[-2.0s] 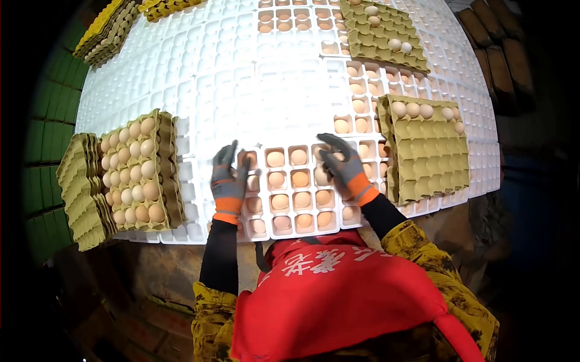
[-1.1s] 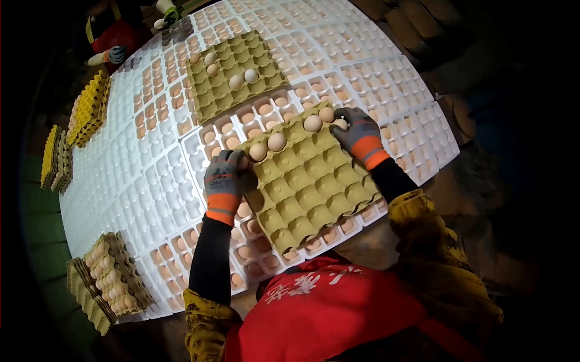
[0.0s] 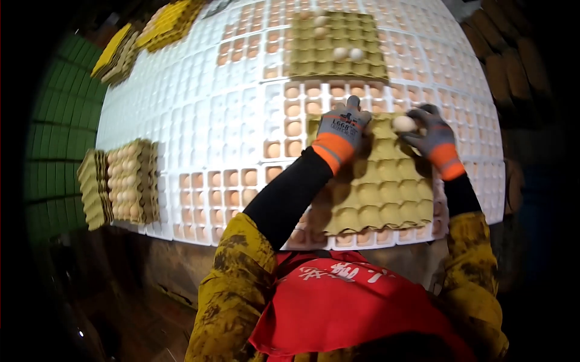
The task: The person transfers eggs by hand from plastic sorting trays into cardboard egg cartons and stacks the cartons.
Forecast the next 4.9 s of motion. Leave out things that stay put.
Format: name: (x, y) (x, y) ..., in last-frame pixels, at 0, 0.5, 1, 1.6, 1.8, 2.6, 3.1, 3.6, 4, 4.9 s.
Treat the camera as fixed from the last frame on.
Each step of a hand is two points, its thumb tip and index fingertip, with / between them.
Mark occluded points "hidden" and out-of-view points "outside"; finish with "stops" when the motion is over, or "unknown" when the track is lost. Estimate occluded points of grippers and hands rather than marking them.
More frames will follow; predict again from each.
olive cardboard egg tray: (376, 176) (376, 176) (376, 176) (376, 176) (371, 173) (168, 165) (88, 189) stops
handful of eggs: (355, 129) (207, 156) (198, 159) stops
handful of eggs: (407, 124) (232, 156) stops
brown egg: hidden hidden hidden hidden hidden hidden hidden hidden (345, 225) (356, 197)
left hand: (359, 128)/(357, 120) (208, 163)/(201, 150) (184, 158)/(183, 146) (285, 207)/(277, 178) (267, 225)/(253, 198) (149, 233)/(134, 226) (88, 219)/(87, 222) (125, 216)/(114, 203) (276, 246)/(280, 223) (321, 208)/(322, 197)
right hand: (407, 132)/(412, 113) (224, 168)/(227, 147) (252, 125)/(254, 113) (441, 187)/(457, 180) (434, 197)/(446, 187) (234, 177)/(238, 140) (139, 212)/(138, 199) (178, 240)/(180, 227) (350, 242)/(359, 228) (356, 210)/(354, 197)

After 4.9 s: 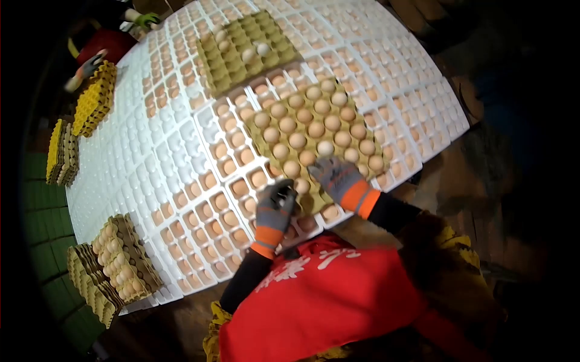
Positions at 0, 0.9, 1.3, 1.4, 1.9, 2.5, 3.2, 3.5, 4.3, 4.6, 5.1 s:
brown egg: (319, 169) (269, 59) stops
handful of eggs: (292, 188) (281, 176) (275, 186) (266, 181) (226, 175) (146, 198) hidden hidden hidden hidden hidden
handful of eggs: hidden (315, 131) (333, 137) (326, 130) (272, 125) (169, 178) hidden hidden hidden hidden hidden
brown egg: hidden hidden hidden hidden hidden hidden hidden (375, 164) (365, 162) (368, 141) (284, 49)
handful of eggs: hidden hidden hidden hidden hidden hidden hidden (333, 169) (346, 175) (347, 179) (278, 183)
handful of eggs: hidden hidden hidden hidden hidden hidden hidden hidden (384, 157) (386, 153) (388, 142)
left hand: (291, 194)/(287, 183) (302, 199)/(301, 179) (275, 187)/(277, 169) (271, 175)/(273, 166) (248, 182)/(236, 168) (148, 202)/(143, 193) (199, 187)/(197, 174) (328, 180)/(329, 159) (345, 176)/(342, 165) (351, 185)/(347, 169) (270, 176)/(276, 163)
right hand: (324, 180)/(317, 170) (306, 138)/(298, 127) (324, 147)/(317, 126) (317, 143)/(308, 120) (268, 139)/(271, 120) (170, 175)/(168, 164) (327, 167)/(323, 151) (382, 171)/(374, 156) (372, 164)/(368, 151) (379, 135)/(370, 135) (279, 51)/(288, 42)

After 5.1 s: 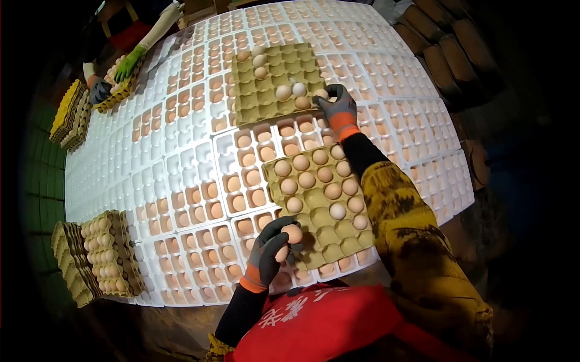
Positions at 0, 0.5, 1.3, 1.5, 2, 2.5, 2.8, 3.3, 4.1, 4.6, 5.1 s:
handful of eggs: (288, 241) (309, 206) (320, 217) (203, 224) (162, 185) (160, 188) hidden hidden hidden hidden hidden
handful of eggs: (399, 218) (403, 208) (383, 197) (367, 186) (189, 177) (190, 176) (190, 176) hidden hidden hidden hidden
handful of eggs: hidden hidden hidden hidden hidden hidden (282, 203) (294, 198) (323, 185) (340, 176) (163, 173)
handful of eggs: hidden hidden hidden hidden hidden hidden (352, 205) (402, 206) (379, 215) (372, 178) (207, 168)
left hand: (283, 235)/(291, 221) (330, 226)/(328, 209) (321, 224)/(312, 210) (207, 227)/(202, 221) (169, 186)/(163, 176) (148, 187)/(144, 173) (247, 215)/(241, 193) (292, 196)/(299, 189) (349, 191)/(345, 176) (351, 183)/(350, 179) (171, 176)/(161, 169)
right hand: (316, 100)/(327, 91) (392, 209)/(392, 194) (382, 203)/(384, 188) (362, 191)/(359, 178) (181, 180)/(182, 165) (209, 170)/(206, 152) (345, 204)/(350, 191) (398, 202)/(394, 191) (383, 220)/(380, 206) (373, 186)/(373, 169) (202, 178)/(204, 160)

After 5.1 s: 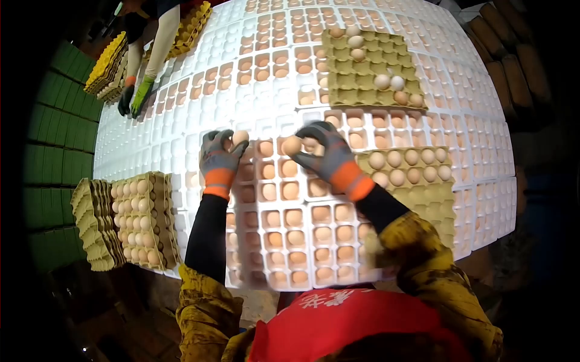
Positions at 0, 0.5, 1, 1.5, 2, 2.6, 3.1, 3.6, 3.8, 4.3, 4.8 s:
handful of eggs: (234, 139) (222, 136) (222, 136) (222, 136) (222, 136) (222, 136) hidden hidden hidden hidden hidden
handful of eggs: (300, 145) (265, 129) (265, 129) (265, 129) (265, 129) (265, 129) hidden hidden hidden hidden hidden
handful of eggs: hidden hidden (384, 172) (383, 174) (386, 161) (318, 138) (227, 112) (224, 114) hidden hidden hidden
handful of eggs: hidden hidden (435, 171) (465, 180) (454, 178) (405, 153) (270, 103) (272, 105) (272, 105) hidden hidden
handful of eggs: hidden hidden hidden hidden hidden (378, 158) (378, 158) (378, 158) (380, 158) (385, 159) (417, 154)
handful of eggs: hidden hidden hidden hidden hidden hidden (433, 154) (433, 154) (433, 154) (461, 156) (446, 156)
left hand: (245, 144)/(233, 135) (211, 125)/(207, 112) (320, 164)/(320, 141) (385, 177)/(387, 167) (394, 154)/(396, 142) (327, 147)/(317, 128) (234, 111)/(230, 100) (215, 113)/(214, 101) (232, 114)/(227, 101) (384, 168)/(387, 150) (417, 160)/(414, 147)
right hand: (298, 155)/(302, 135) (281, 111)/(277, 99) (439, 174)/(437, 158) (468, 184)/(467, 171) (458, 184)/(454, 167) (396, 163)/(401, 144) (257, 104)/(261, 94) (294, 87)/(291, 75) (370, 127)/(373, 107) (458, 163)/(460, 148) (445, 160)/(443, 149)

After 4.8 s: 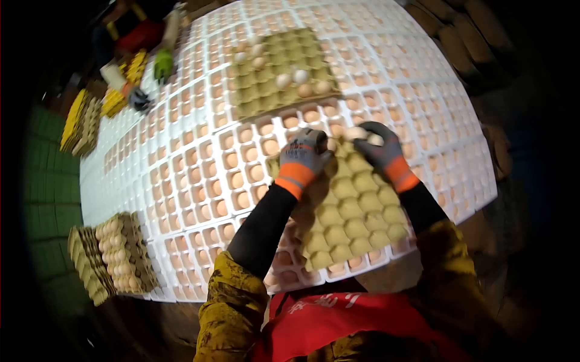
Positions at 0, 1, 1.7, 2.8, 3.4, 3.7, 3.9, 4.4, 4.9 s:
olive cardboard egg tray: (343, 201) (343, 201) (338, 205) (88, 267) (85, 274) (78, 268) stops
handful of eggs: (324, 145) (153, 130) hidden hidden hidden hidden hidden hidden hidden
handful of eggs: (364, 137) (174, 114) hidden hidden hidden hidden hidden hidden hidden
left hand: (326, 151)/(320, 138) (156, 127)/(151, 118) (296, 262)/(296, 241) (91, 296)/(87, 289) (95, 307)/(95, 299) (92, 296)/(87, 291) (87, 298)/(79, 294) (106, 268)/(110, 260) (112, 280)/(115, 268)
right hand: (360, 141)/(358, 130) (173, 119)/(171, 111) (412, 197)/(413, 191) (98, 285)/(92, 263) (93, 295)/(91, 271) (87, 297)/(82, 276) (102, 274)/(101, 259) (129, 255)/(132, 247) (150, 258)/(150, 246)

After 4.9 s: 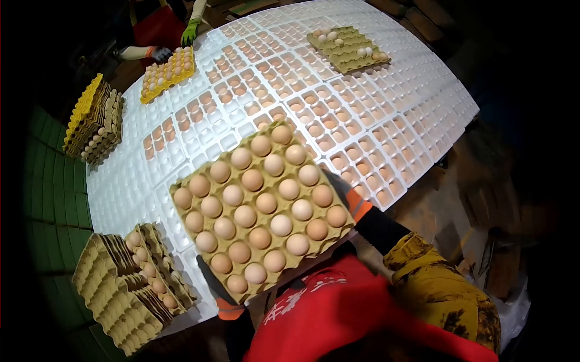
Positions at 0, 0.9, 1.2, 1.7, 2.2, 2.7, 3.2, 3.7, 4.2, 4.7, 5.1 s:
stack of egg-filled cardboard trays: (261, 210) (351, 143) stops
handful of eggs: hidden (352, 190) (346, 190) (328, 185) (294, 198) (241, 300) (233, 297) (234, 294) (234, 294) hidden hidden
handful of eggs: hidden (395, 166) (406, 143) (400, 133) (369, 155) (269, 284) (276, 273) (280, 268) hidden hidden hidden
handful of eggs: hidden hidden hidden hidden hidden hidden hidden hidden (329, 155) (326, 143) (339, 127)
handful of eggs: hidden hidden hidden hidden hidden hidden hidden hidden (399, 155) (415, 126) (409, 113)
left hand: (213, 269)/(213, 248) (363, 199)/(358, 179) (371, 183)/(357, 170) (347, 173)/(329, 159) (314, 208)/(295, 191) (254, 305)/(237, 294) (230, 300)/(219, 291) (223, 290)/(214, 285) (295, 215)/(289, 199) (339, 145)/(325, 134) (351, 142)/(344, 120)
right hand: (319, 169)/(307, 164) (395, 169)/(384, 159) (408, 139)/(394, 133) (398, 134)/(378, 122) (368, 174)/(360, 150) (275, 292)/(264, 279) (283, 281)/(270, 272) (288, 269)/(276, 264) (400, 172)/(394, 153) (413, 133)/(403, 120) (410, 118)/(394, 103)

